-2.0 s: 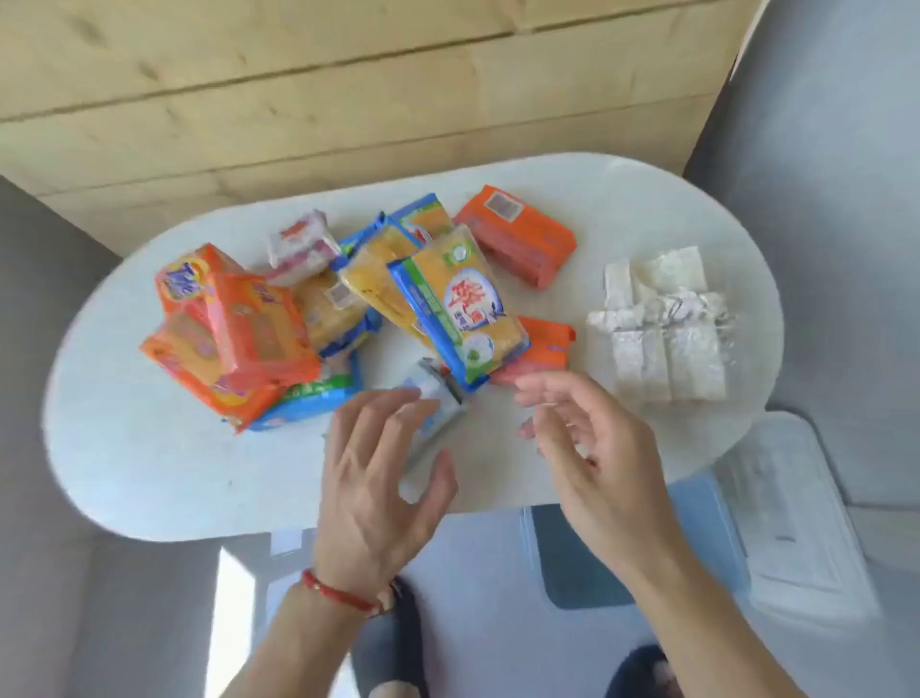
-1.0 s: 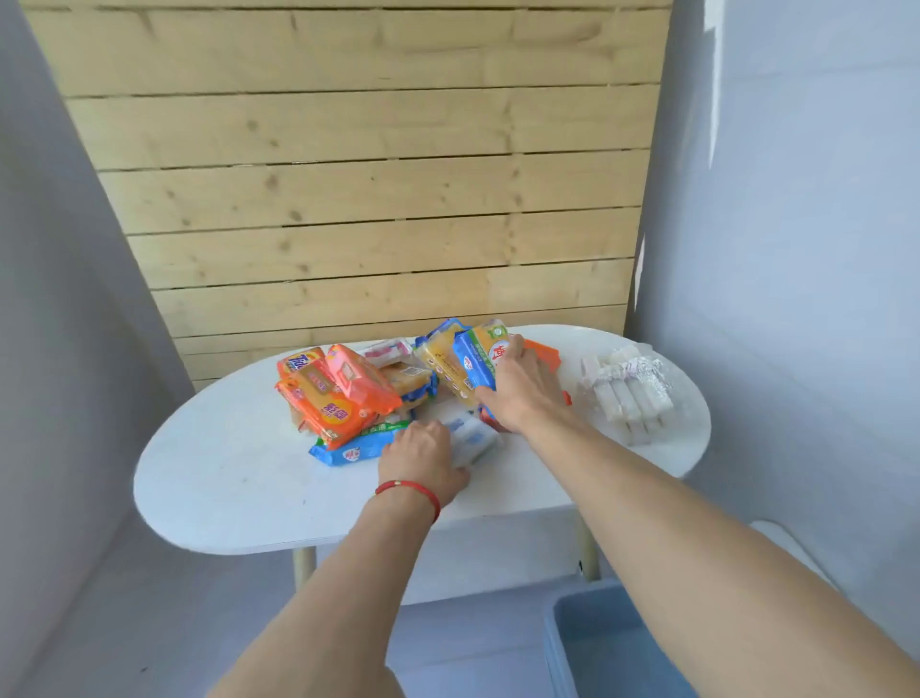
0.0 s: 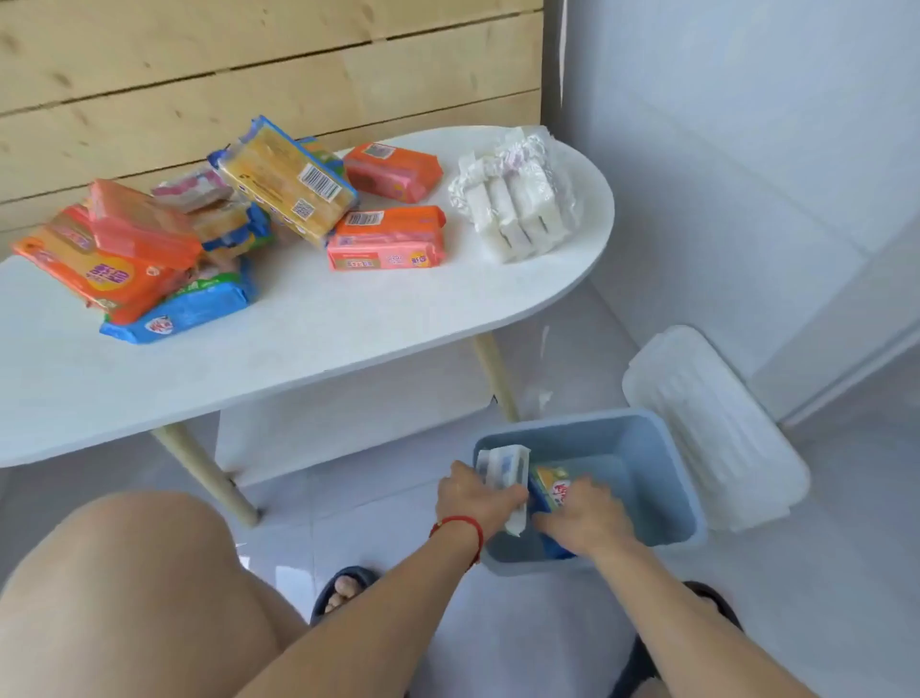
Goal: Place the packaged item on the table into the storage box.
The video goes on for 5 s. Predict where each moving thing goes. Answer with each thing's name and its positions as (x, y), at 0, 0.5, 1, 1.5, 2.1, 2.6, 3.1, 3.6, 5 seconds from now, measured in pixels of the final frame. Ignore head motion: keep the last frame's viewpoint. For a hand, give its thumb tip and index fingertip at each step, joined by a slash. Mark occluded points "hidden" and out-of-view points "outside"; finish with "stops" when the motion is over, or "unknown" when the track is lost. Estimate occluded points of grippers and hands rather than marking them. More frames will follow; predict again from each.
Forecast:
white and pale blue soap pack: (505, 482) (450, 536) (458, 553) (447, 578) (447, 578) (447, 578) (447, 578) (447, 578) hidden
yellow soap pack with blue edges: (551, 496) (528, 558) (523, 547) (500, 577) (495, 559) (499, 573) stops
yellow soap pack with blue edges and barcode: (285, 180) (285, 180) (285, 180) (285, 180) (285, 180) (285, 180) (289, 180) (357, 230) (462, 570)
orange and pink soap pack: (385, 237) (385, 237) (385, 237) (385, 237) (385, 237) (385, 237) (362, 233) (399, 290) (551, 575)
left hand: (527, 488)/(482, 477) (467, 562)/(419, 544) (478, 584)/(469, 546) (414, 538)/(404, 531) (420, 541)/(406, 533) (358, 463)/(388, 447) (295, 227)/(277, 245) (335, 233)/(341, 246) (465, 564)/(442, 575)
right hand: (530, 516)/(572, 493) (508, 577)/(550, 554) (501, 576)/(551, 547) (490, 584)/(524, 543) (480, 585)/(465, 535) (430, 467)/(428, 483) (368, 264)/(377, 228) (394, 320)/(441, 264) (544, 547)/(555, 564)

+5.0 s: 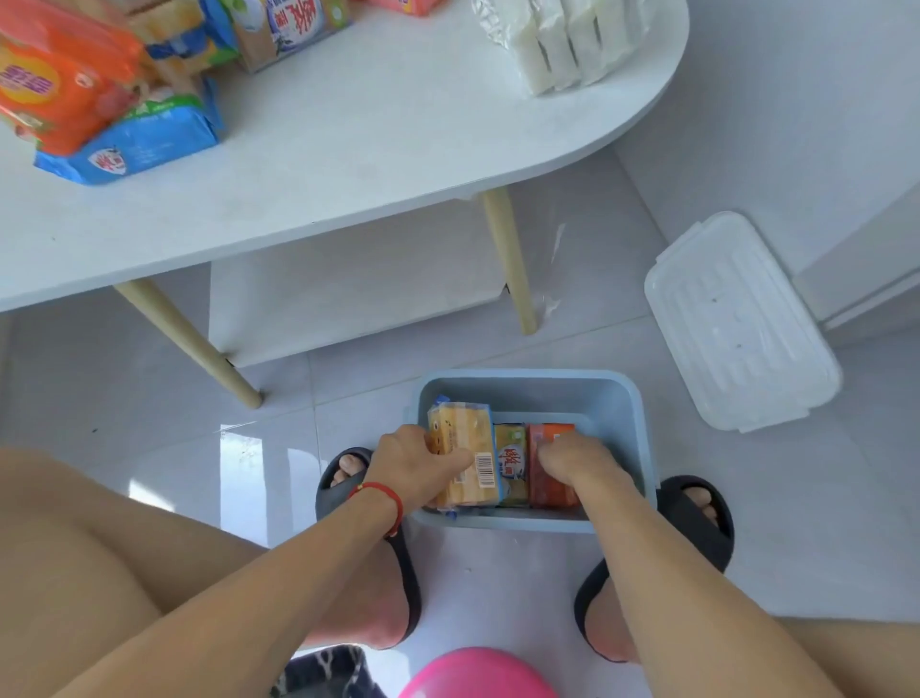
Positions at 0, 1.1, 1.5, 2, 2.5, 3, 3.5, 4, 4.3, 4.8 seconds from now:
yellow soap pack with blue edges and barcode: (464, 453) (456, 465) (445, 466) stops
orange and pink soap pack: (552, 463) (492, 515) (492, 515) (492, 515) (492, 515) (492, 515) (492, 515) (492, 515) (492, 515) hidden
orange soap pack with yellow label: (43, 89) (43, 89) (43, 89) (44, 74) (30, 60) (429, 420) (426, 459) (437, 462) (499, 442) (551, 471)
orange and pink soap pack: (72, 32) (72, 32) (72, 32) (51, 12) outside (542, 393) (506, 461) (493, 475) (477, 478) (477, 478)
left hand: (468, 448)/(445, 457) (423, 452)/(410, 448) (294, 286)/(311, 265) (38, 95)/outside outside (406, 446)/(383, 379) (417, 469)/(396, 424) (431, 467)/(410, 425) (445, 454)/(462, 433) (415, 448)/(423, 432)
right hand: (547, 438)/(557, 454) (481, 463)/(477, 458) (347, 334)/(367, 373) (3, 33)/outside outside/(120, 14) (562, 371)/(554, 370) (520, 482)/(524, 465) (514, 446)/(514, 464) (499, 443)/(509, 438) (571, 473)/(570, 472)

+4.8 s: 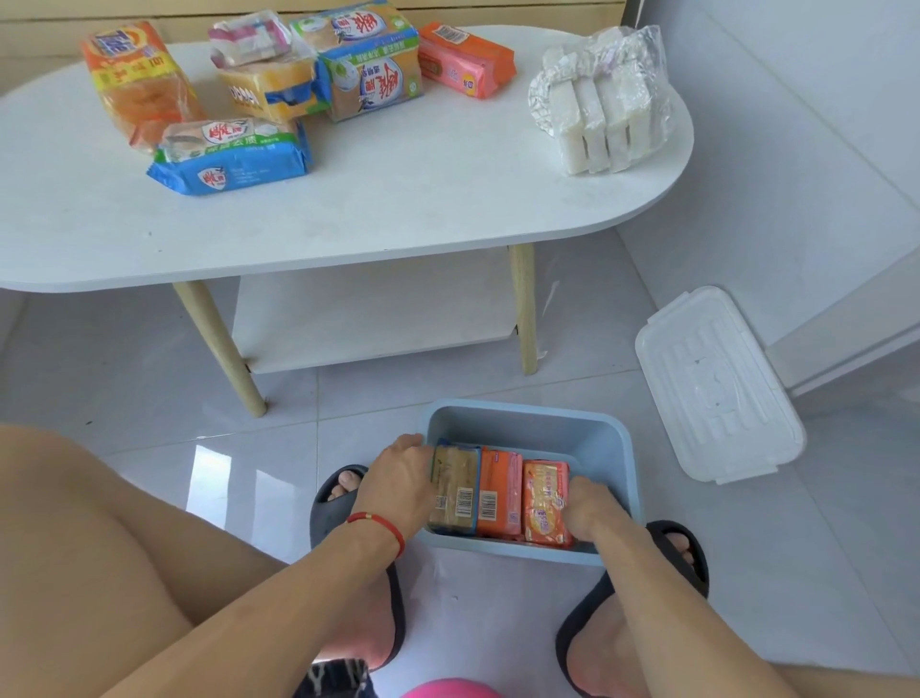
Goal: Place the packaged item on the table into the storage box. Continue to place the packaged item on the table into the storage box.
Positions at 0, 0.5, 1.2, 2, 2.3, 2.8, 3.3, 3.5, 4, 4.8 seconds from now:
blue and green soap pack: (230, 155) (230, 155) (230, 155) (267, 171) (283, 210) (399, 408) (439, 488) (450, 490) stops
yellow soap pack with blue edges: (273, 88) (273, 88) (273, 88) (268, 102) (369, 153) (567, 364) (508, 444) (550, 454) stops
left hand: (426, 465)/(433, 452) (433, 477)/(438, 461) (322, 165)/(347, 148) (274, 197)/(231, 156) (290, 230)/(271, 175) (420, 434)/(408, 406) (412, 526)/(434, 453) (427, 525)/(449, 455) (422, 537)/(449, 462) (424, 536)/(453, 462)
right hand: (563, 507)/(562, 507) (537, 515)/(541, 503) (434, 218)/(401, 212) (310, 137)/(248, 39) (388, 199)/(395, 120) (586, 366)/(583, 356) (542, 484)/(529, 433) (572, 485)/(575, 447) (559, 508)/(548, 441) (550, 501)/(538, 437)

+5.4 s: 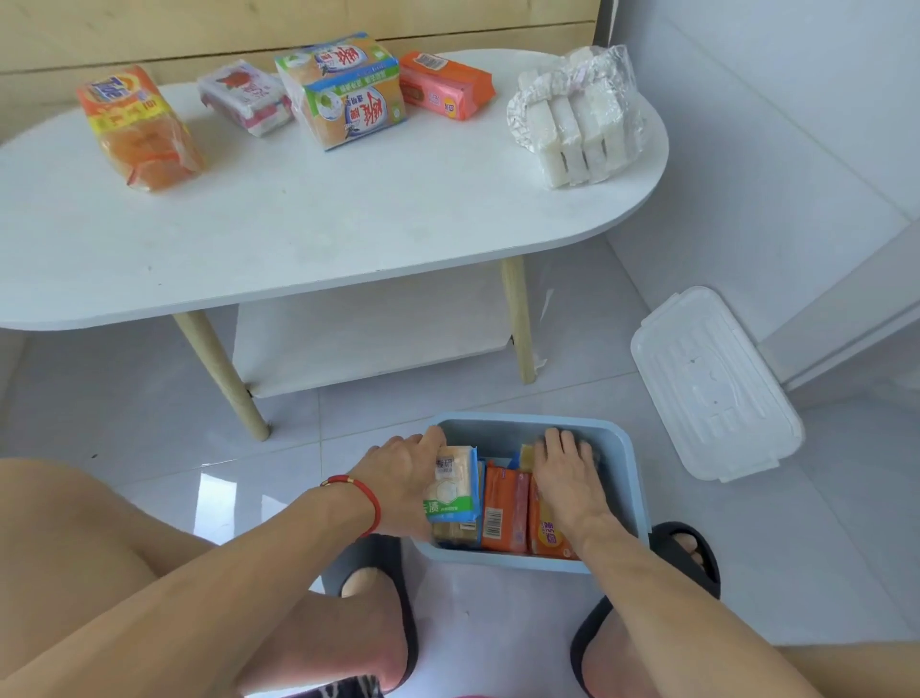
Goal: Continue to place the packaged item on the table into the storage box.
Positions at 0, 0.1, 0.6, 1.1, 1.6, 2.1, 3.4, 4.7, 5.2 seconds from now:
blue and green soap pack: (447, 485) (443, 484) (436, 465) (417, 265) (363, 185) (349, 196) stops
yellow soap pack with blue edges: (546, 458) (549, 458) (525, 497) (522, 495) (522, 495) (522, 495) (522, 495) hidden (501, 489)
orange and pink soap pack: (446, 85) (446, 85) (446, 85) (446, 85) (429, 79) (443, 132) (521, 442) (468, 467) (479, 470)
white and pink rose soap pack: (244, 96) (244, 96) (244, 96) (244, 96) (244, 96) (240, 104) (246, 173) stops
left hand: (440, 526)/(444, 452) (434, 525)/(440, 451) (446, 499)/(426, 436) (430, 306)/(407, 231) (381, 169)/(344, 158) (249, 144)/(257, 127) (480, 498)/(481, 450) (424, 507)/(413, 468) (421, 510)/(422, 471)
right hand: (557, 484)/(542, 448) (555, 481)/(544, 449) (522, 484)/(528, 472) (487, 313)/(487, 330) (435, 112)/(444, 78) (442, 162)/(458, 122) (516, 467)/(521, 419) (513, 513)/(490, 473) (481, 496)/(492, 475)

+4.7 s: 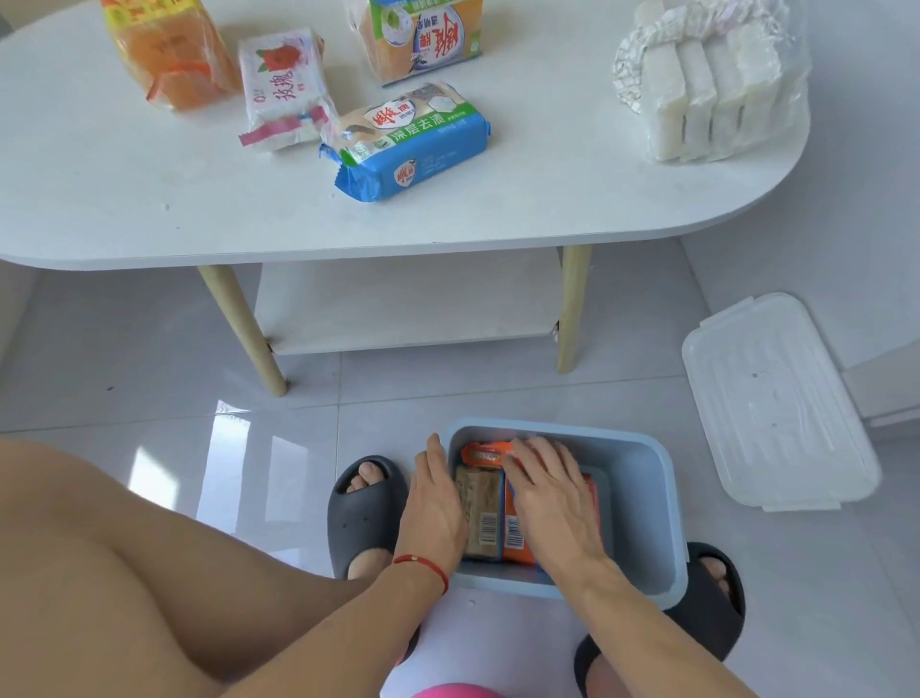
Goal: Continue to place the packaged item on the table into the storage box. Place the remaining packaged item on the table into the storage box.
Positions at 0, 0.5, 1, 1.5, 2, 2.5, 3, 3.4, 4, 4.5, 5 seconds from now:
yellow soap pack with blue edges: hidden (531, 493) (535, 496) (579, 486) (580, 476) (577, 466) (578, 473) (584, 479) (593, 476) (604, 491) (604, 491)
left hand: (443, 495)/(435, 451) (440, 498)/(444, 455) (438, 492)/(432, 435) (450, 488)/(442, 435) (455, 486)/(443, 435) (448, 492)/(437, 436) (453, 492)/(446, 435) (450, 494)/(447, 436) (455, 495)/(450, 431) (488, 392)/(483, 336) (378, 232)/(387, 146)
right hand: (536, 512)/(516, 466) (504, 490)/(517, 467) (506, 488)/(521, 449) (588, 518)/(599, 464) (591, 508)/(588, 449) (588, 510)/(577, 455) (582, 525)/(573, 472) (608, 528)/(586, 469) (607, 526)/(595, 456) (552, 386)/(524, 394) (397, 239)/(402, 139)

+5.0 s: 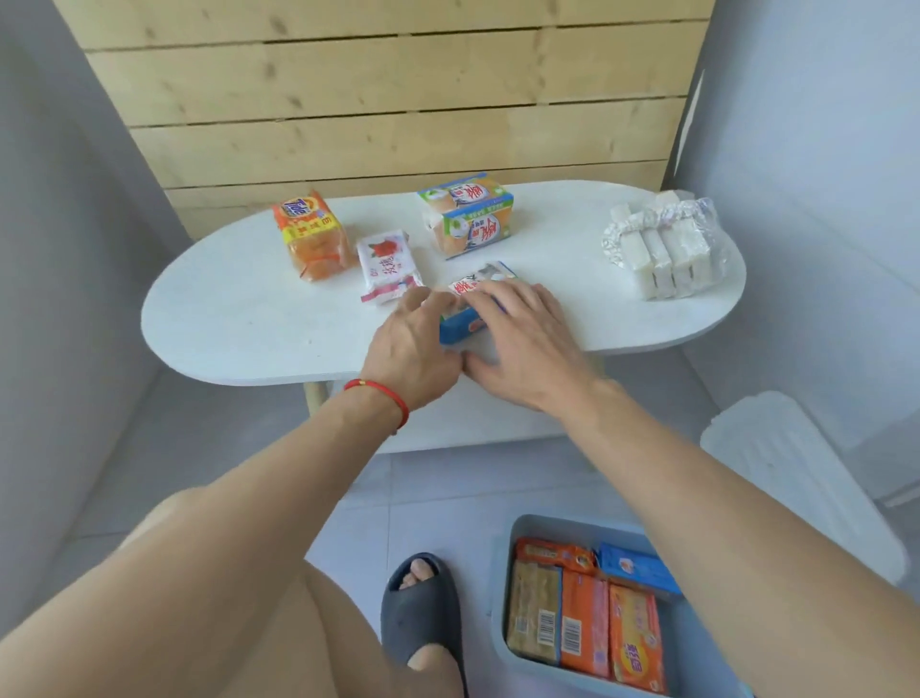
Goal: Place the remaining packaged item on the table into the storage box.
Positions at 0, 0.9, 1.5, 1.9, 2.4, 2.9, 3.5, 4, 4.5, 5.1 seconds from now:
blue and green soap pack: (474, 299) (687, 620) (679, 657) (674, 633) (669, 626) (673, 636) (683, 628) (683, 628) (683, 628) hidden
white and pink rose soap pack: (388, 266) (388, 266) (388, 266) (388, 266) (388, 266) (388, 266) (388, 266) (389, 258) (465, 309) (441, 299)
left hand: (455, 353)/(460, 300) (565, 577)/(571, 570) (538, 592)/(549, 584) (532, 613)/(550, 601) (541, 625)/(554, 602) (534, 614)/(546, 568) (458, 357)/(480, 351) (431, 281)/(398, 264) (500, 306)/(456, 285) (346, 247)/(325, 248)
right hand: (467, 357)/(468, 294) (673, 599)/(705, 618) (661, 621)/(664, 615) (664, 656)/(685, 582) (633, 652)/(648, 614) (652, 657)/(647, 590) (528, 376)/(506, 370) (453, 320)/(452, 309) (528, 337)/(510, 316) (474, 245)/(462, 192)

